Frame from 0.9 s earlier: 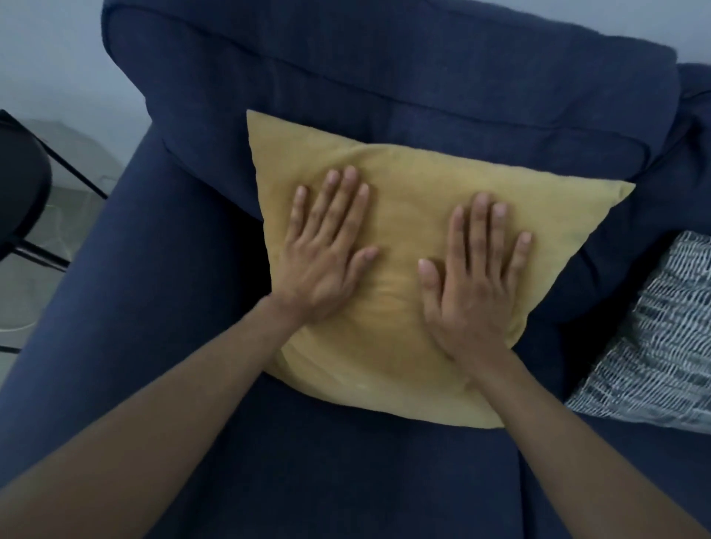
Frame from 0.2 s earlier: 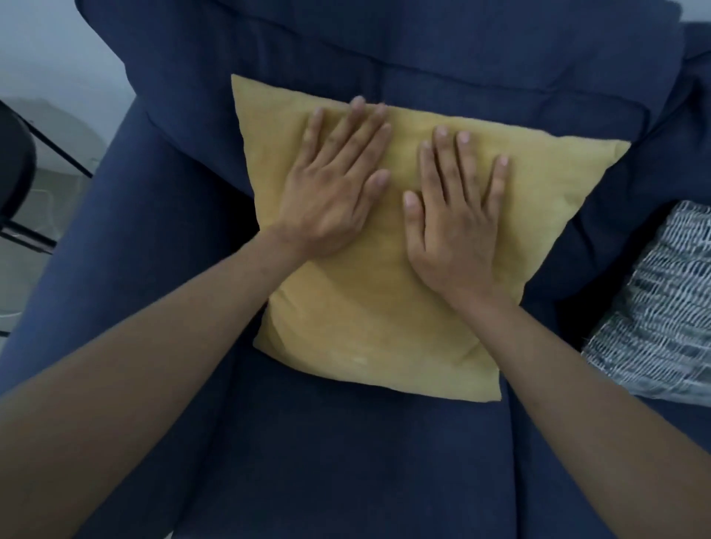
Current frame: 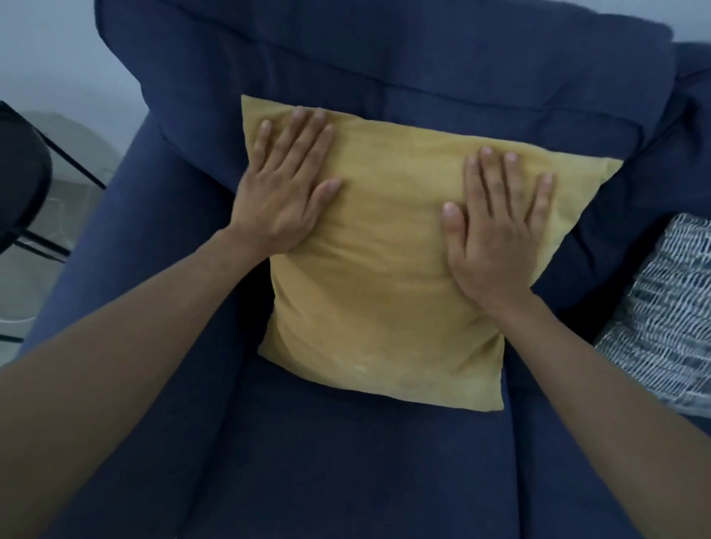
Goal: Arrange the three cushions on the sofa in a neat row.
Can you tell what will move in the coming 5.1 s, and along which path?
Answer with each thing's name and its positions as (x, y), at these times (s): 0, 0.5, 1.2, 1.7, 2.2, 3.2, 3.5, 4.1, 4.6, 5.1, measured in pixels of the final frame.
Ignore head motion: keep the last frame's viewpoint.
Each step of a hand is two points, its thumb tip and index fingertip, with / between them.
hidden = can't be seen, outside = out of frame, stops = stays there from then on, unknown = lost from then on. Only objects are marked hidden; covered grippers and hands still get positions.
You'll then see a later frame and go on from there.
left hand: (333, 178)/(321, 125) (384, 290)/(362, 240) (394, 351)/(366, 295) (350, 371)/(298, 299) (322, 312)/(287, 257) (356, 178)/(355, 136) (316, 128)/(304, 130) (300, 83)/(295, 95) (295, 83)/(289, 96) (394, 196)/(389, 152)
right hand: (455, 204)/(483, 158) (403, 297)/(434, 254) (384, 367)/(417, 319) (388, 397)/(436, 342) (429, 347)/(469, 300) (466, 197)/(481, 168) (503, 172)/(505, 147) (528, 164)/(523, 174) (523, 143)/(516, 152) (415, 211)/(438, 162)

